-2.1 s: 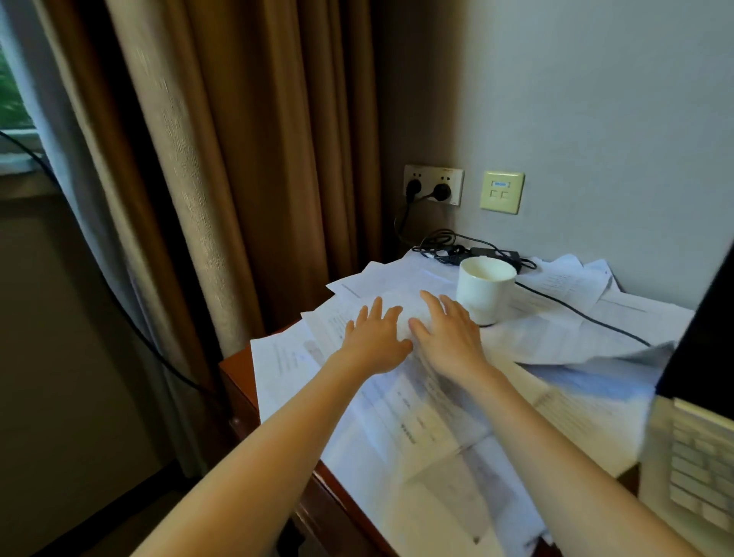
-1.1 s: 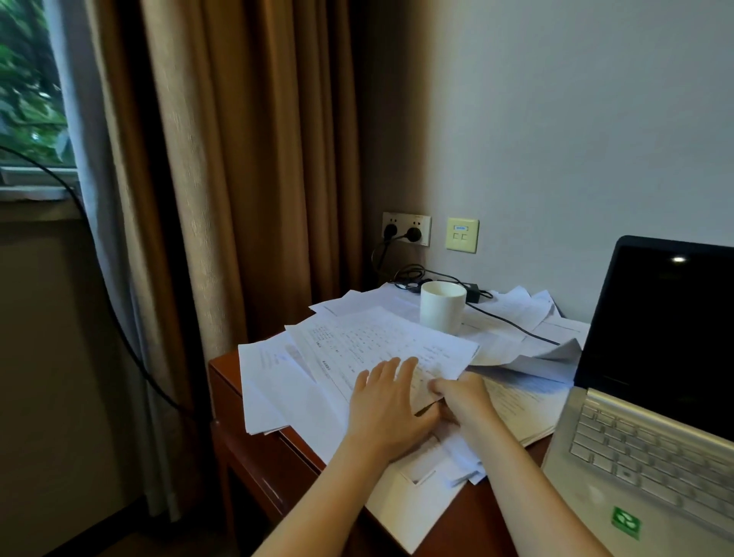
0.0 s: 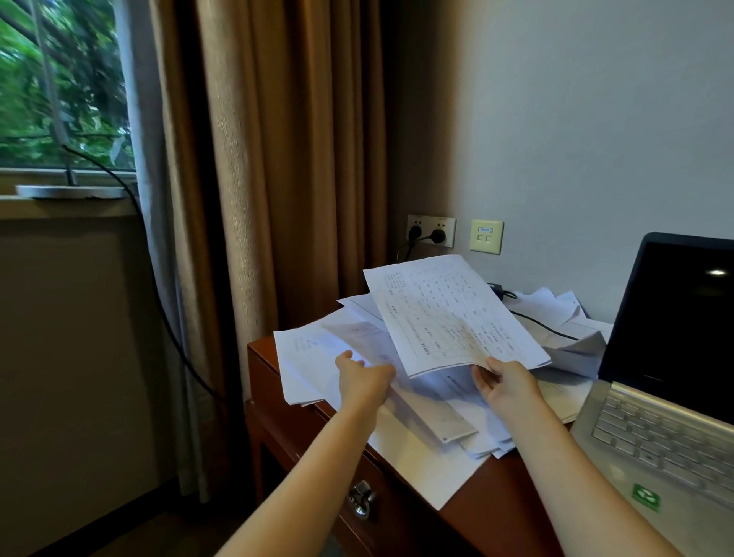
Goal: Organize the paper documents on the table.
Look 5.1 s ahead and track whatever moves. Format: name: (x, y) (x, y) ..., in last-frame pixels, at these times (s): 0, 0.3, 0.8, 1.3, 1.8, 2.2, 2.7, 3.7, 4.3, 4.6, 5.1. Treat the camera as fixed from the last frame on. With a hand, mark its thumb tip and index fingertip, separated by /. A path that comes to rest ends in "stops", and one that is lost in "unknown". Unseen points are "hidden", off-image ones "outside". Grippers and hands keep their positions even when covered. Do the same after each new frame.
sheaf of printed forms: (447, 315) (438, 313) (425, 331) (429, 324) (373, 356) (362, 346) (312, 331) (424, 285) (409, 310) (417, 304) (385, 324)
sheaf of faintly printed papers: (399, 379) (396, 379) (406, 375) (379, 357) (362, 412) (341, 387) (264, 407) hidden hidden hidden hidden
left hand: (388, 372)/(348, 348) (409, 376)/(399, 364) (393, 363)/(389, 362) (351, 369)/(358, 359) (324, 351)/(316, 360) (310, 357)/(304, 348) (281, 367)/(278, 342) (322, 307)/(317, 292) (326, 304)/(313, 305) (321, 315)/(299, 312) (349, 346)/(346, 325)
right hand: (480, 362)/(483, 348) (475, 364)/(476, 346) (463, 365)/(464, 354) (458, 361)/(454, 341) (404, 391)/(400, 382) (392, 368)/(404, 420) (361, 366)/(350, 378) (505, 299)/(515, 284) (475, 326)/(481, 311) (491, 329)/(492, 325) (453, 352)/(447, 349)

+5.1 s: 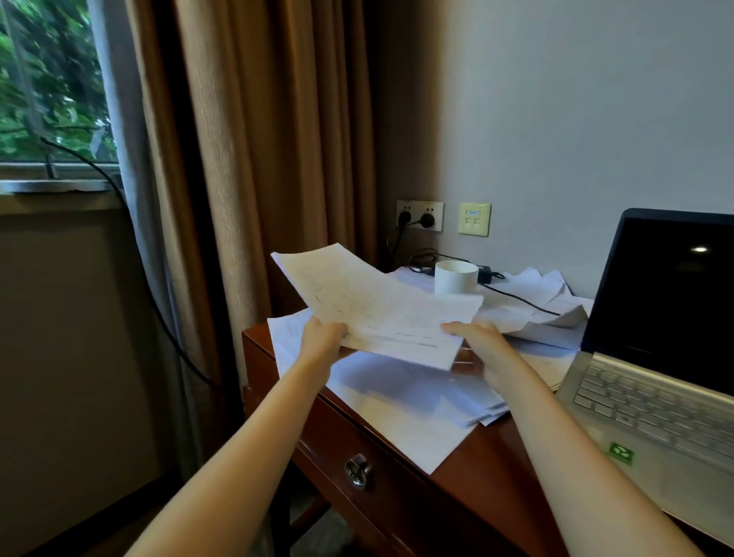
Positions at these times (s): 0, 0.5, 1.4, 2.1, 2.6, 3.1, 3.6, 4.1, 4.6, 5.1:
sheaf of printed forms: (376, 306) (318, 333) (324, 356) (375, 377) (351, 382) (340, 428) (356, 431) (350, 447) (335, 452) (333, 448)
sheaf of dense text pages: (430, 394) (430, 394) (433, 376) (440, 344) (415, 354) (331, 355) (336, 366) (352, 370) (331, 371) (332, 324)
left hand: (341, 329)/(338, 308) (257, 347)/(263, 338) (260, 364)/(253, 358) (309, 364)/(312, 361) (315, 358)/(296, 341) (282, 352)/(285, 358) (288, 347)/(288, 358) (280, 359)/(283, 353) (270, 351)/(264, 345) (264, 322)/(262, 306)
right hand: (442, 329)/(436, 327) (426, 404)/(413, 343) (456, 334)/(458, 331) (444, 339)/(441, 335) (372, 372)/(371, 363) (330, 374)/(324, 412) (390, 366)/(369, 384) (416, 358)/(421, 359) (390, 385)/(385, 382) (380, 369)/(375, 359)

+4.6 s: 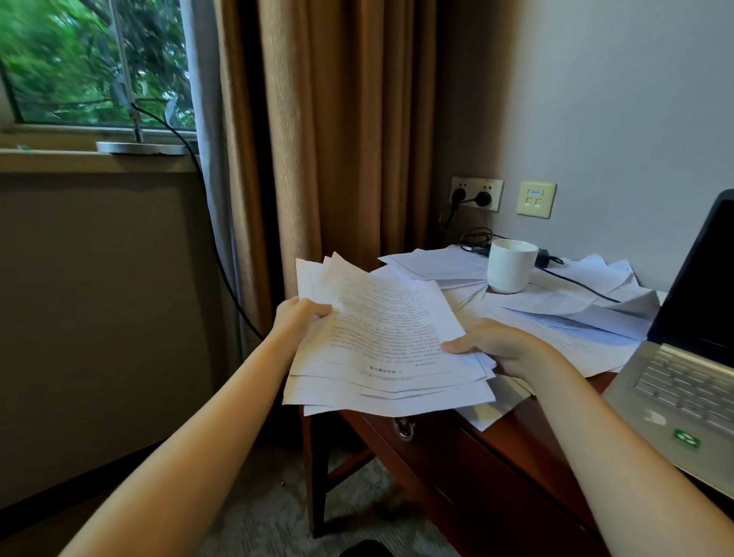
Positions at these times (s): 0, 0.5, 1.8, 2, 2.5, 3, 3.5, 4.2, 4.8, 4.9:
sheaf of dense text pages: (384, 333) (390, 288) (463, 235) (464, 230) (457, 256) (460, 367) (432, 367) stops
sheets with a ruled table: (438, 265) (438, 265) (438, 265) (438, 265) (438, 265) (438, 265) (438, 265) (435, 261) (441, 249) (437, 248)
left hand: (329, 308)/(324, 303) (328, 279)/(326, 266) (427, 242)/(419, 236) (428, 236)/(418, 227) (414, 233)/(414, 238) (373, 293)/(353, 289) (386, 271)/(385, 267) (418, 265)/(408, 274) (433, 245)/(430, 248) (428, 237)/(426, 240)
right hand: (441, 351)/(436, 347) (438, 330)/(429, 324) (505, 273)/(502, 267) (506, 268)/(503, 267) (512, 265)/(509, 259) (502, 332)/(505, 333) (487, 300)/(494, 292) (419, 284)/(439, 267) (450, 281)/(463, 262) (450, 281)/(465, 263)

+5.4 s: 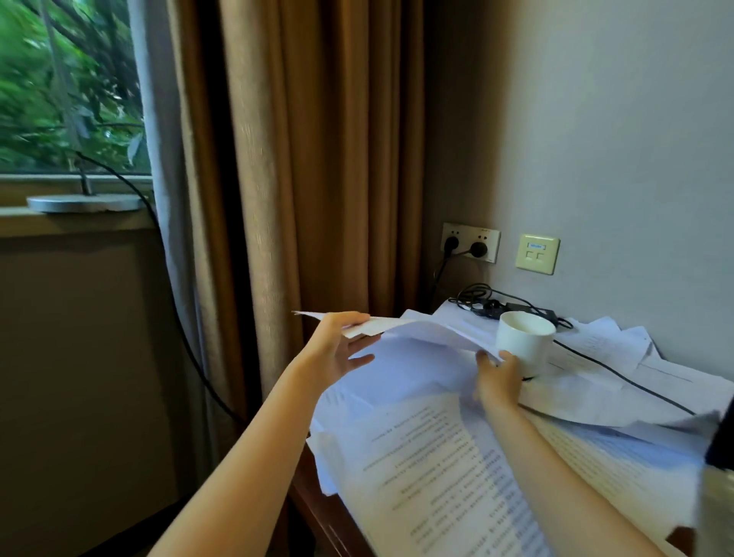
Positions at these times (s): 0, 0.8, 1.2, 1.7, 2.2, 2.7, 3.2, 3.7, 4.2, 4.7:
sheets with a ruled table: (407, 331) (459, 460) (483, 508) (476, 514) (465, 511) stops
sheaf of blank white sheets: hidden (413, 374) (413, 374) (413, 374) (413, 374) (399, 360) (397, 343) (407, 319) (405, 355) (427, 382)
left hand: (367, 320)/(374, 320) (337, 401)/(372, 424) (366, 451)/(350, 430) (358, 436)/(337, 401) (363, 386)/(332, 371) (357, 373)/(325, 369) (375, 376)/(376, 375) (379, 327)/(379, 320) (415, 374)/(420, 372) (363, 366)/(376, 366)
right hand: (477, 349)/(492, 353) (522, 450)/(507, 440) (535, 465)/(537, 454) (519, 458)/(514, 424) (480, 394)/(485, 389) (455, 376)/(462, 377) (445, 360)/(448, 355) (431, 366)/(447, 341) (455, 378)/(447, 371) (493, 419)/(479, 385)

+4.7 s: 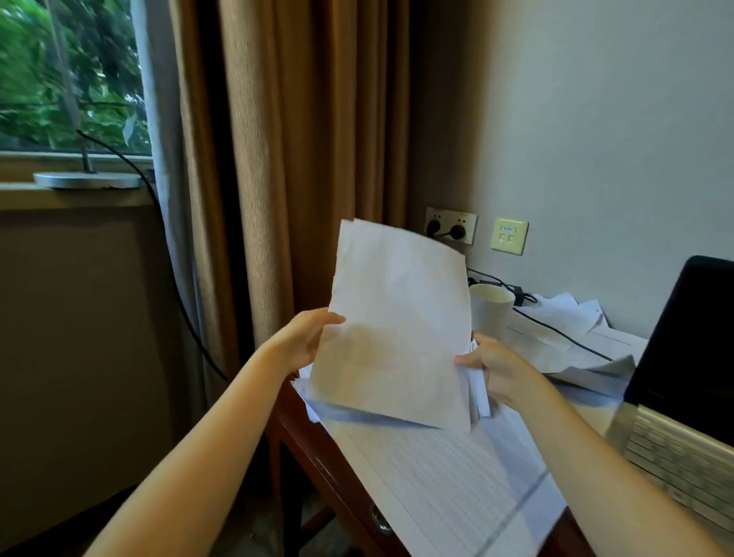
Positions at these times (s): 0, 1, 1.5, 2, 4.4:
sheaf of blank white sheets: (396, 327) (431, 291) (438, 287) (432, 271) (438, 463)
left hand: (345, 321)/(356, 321) (388, 244)/(376, 229) (390, 211)/(370, 205) (362, 215)/(360, 218) (326, 378)/(311, 356)
right hand: (453, 365)/(444, 341) (489, 272)/(487, 263) (515, 242)/(510, 244) (499, 288)/(550, 266) (546, 430)/(531, 407)

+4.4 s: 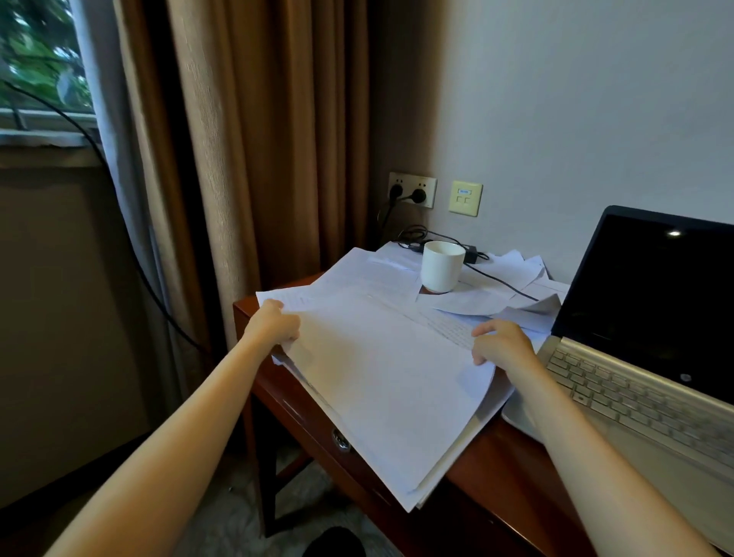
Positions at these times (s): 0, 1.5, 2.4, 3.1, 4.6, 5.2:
sheets with faint printed columns: (356, 281) (346, 273) (308, 264) (316, 240) (398, 282) (396, 313)
left hand: (289, 326)/(275, 308) (287, 292)/(281, 300) (251, 272)/(252, 275) (275, 254)/(272, 233) (321, 243)/(314, 229) (304, 273)/(309, 286)
right hand: (483, 358)/(472, 341) (298, 296)/(327, 284) (306, 265)/(310, 276) (289, 242)/(280, 238) (469, 264)/(469, 262) (469, 322)/(464, 320)

